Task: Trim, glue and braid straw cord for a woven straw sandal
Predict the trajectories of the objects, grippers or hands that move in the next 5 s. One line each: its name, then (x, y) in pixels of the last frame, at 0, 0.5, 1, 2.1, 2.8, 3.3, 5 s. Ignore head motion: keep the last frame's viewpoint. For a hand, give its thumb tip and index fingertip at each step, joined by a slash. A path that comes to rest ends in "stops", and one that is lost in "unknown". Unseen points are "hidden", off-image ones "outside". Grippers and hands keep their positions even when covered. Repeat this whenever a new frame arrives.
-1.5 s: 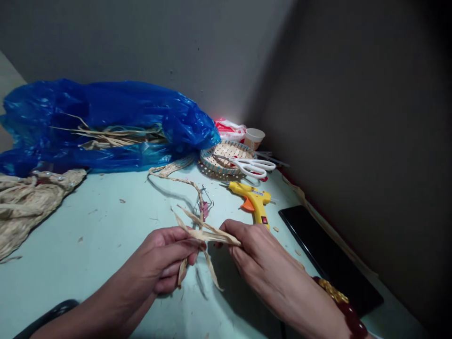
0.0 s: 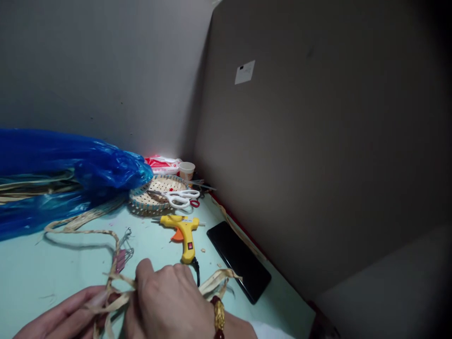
braided straw cord: (117, 251) (116, 253) (114, 256) (110, 257) (106, 248) (110, 253) (109, 248)
flat straw strip with split end: (208, 284) (206, 285) (197, 292) (165, 321) (130, 290) (118, 288) (132, 297)
right hand: (133, 315)/(139, 291) (135, 311)/(137, 300) (133, 301)/(137, 311) (192, 199)/(191, 182) (143, 283)/(137, 292) (128, 279)/(127, 292) unknown

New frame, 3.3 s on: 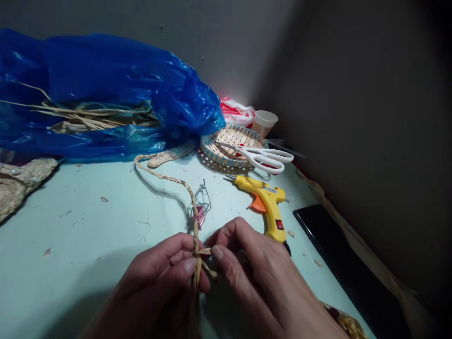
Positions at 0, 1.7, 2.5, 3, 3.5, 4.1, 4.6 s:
flat straw strip with split end: (208, 252) (227, 273) (233, 280) (235, 275) outside outside outside
left hand: (203, 257)/(205, 266) (208, 252)/(198, 270) (203, 253)/(197, 276) (206, 254)/(198, 270) (212, 258)/(198, 279) (207, 253)/(199, 274) (211, 259)/(204, 277)

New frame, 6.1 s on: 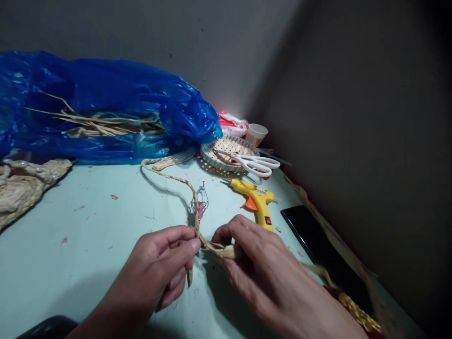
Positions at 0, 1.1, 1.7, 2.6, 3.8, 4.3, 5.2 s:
braided straw cord: (196, 202) (195, 200) (196, 204) (197, 204) (199, 207) (197, 206) (209, 204)
flat straw strip with split end: (233, 252) (229, 243) (299, 281) (209, 265) (310, 296) (308, 290) outside
left hand: (205, 238)/(200, 251) (206, 241)/(196, 260) (207, 240)/(192, 263) (211, 242)/(196, 266) (204, 260)/(191, 298) (198, 301)/(212, 299) (208, 272)/(217, 246)
right hand: (228, 256)/(218, 253) (212, 243)/(211, 254) (215, 273)/(197, 262) (208, 262)/(203, 254) (204, 249)/(204, 269) (197, 251)/(200, 262) (211, 249)/(219, 275)

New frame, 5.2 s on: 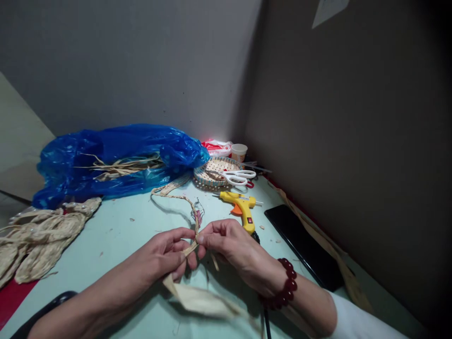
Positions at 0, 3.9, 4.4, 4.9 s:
flat straw strip with split end: (194, 299) hidden hidden (143, 337)
long flat straw strip: (318, 235) (280, 187) (283, 184) (312, 335)
right hand: (196, 238)/(201, 254) (275, 156)/(277, 151) (300, 140)/(300, 139) (257, 264)/(254, 264)

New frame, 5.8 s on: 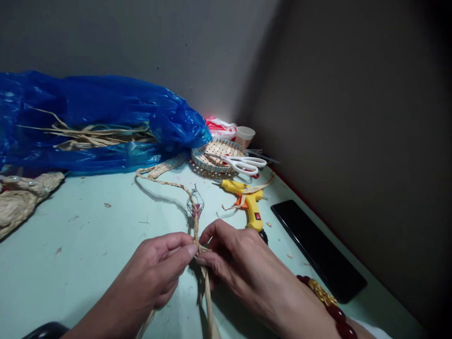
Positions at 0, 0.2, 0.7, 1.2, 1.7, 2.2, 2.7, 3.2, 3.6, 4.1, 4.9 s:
braided straw cord: (194, 204) (195, 204) (192, 205) (192, 204) (193, 204) (189, 204) (189, 206) (187, 207) (185, 206) (187, 206) (185, 210)
flat straw strip with split end: (146, 323) (146, 326) (144, 330) (143, 334) (142, 332) (142, 330) (141, 328) (143, 338) (152, 334) (154, 335) (171, 289)
long flat straw strip: (209, 301) (208, 302) (222, 317) (233, 309) (230, 318) (213, 267) (195, 275) (201, 328) (196, 323) (197, 324) (217, 336)
left hand: (203, 243)/(198, 259) (203, 244)/(195, 261) (201, 241)/(196, 262) (200, 242)/(193, 263) (200, 247)/(197, 272) (194, 239)/(191, 275) (193, 248)/(195, 268) (199, 251)/(201, 259) (193, 247)/(197, 256) (192, 247)/(199, 242) (180, 255)/(188, 268)
right hand: (204, 255)/(206, 254) (204, 257)/(210, 261) (204, 269)/(203, 261) (213, 254)/(211, 257) (207, 252)/(209, 262) (210, 254)/(206, 268) (188, 291)/(174, 282) (188, 266)/(190, 260) (183, 259)/(183, 250) (182, 257)/(178, 286) (193, 259)/(195, 274)

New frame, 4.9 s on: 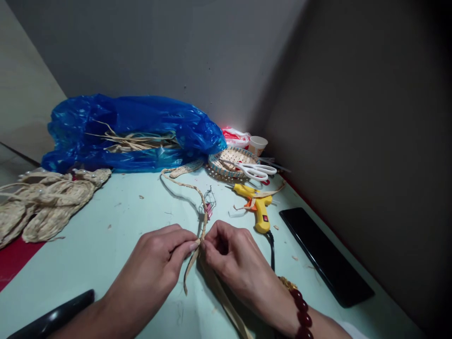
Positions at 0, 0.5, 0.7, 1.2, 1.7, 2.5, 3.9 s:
flat straw strip with split end: (191, 264) (198, 259) (185, 256) (183, 301) (197, 303) (178, 307) (198, 304)
long flat straw strip: (226, 301) (219, 302) (220, 310) (229, 308) (200, 312) (157, 308) hidden
left hand: (199, 239)/(204, 251) (199, 261)/(204, 277) (195, 274)/(211, 265) (207, 240)/(200, 232) (214, 241)/(208, 257) (215, 241)/(207, 260) (213, 243)/(204, 262)
right hand: (209, 244)/(210, 254) (203, 241)/(202, 252) (201, 244)/(203, 250) (208, 240)/(212, 248) (211, 241)/(216, 248) (208, 242)/(210, 254) (215, 244)/(218, 261)

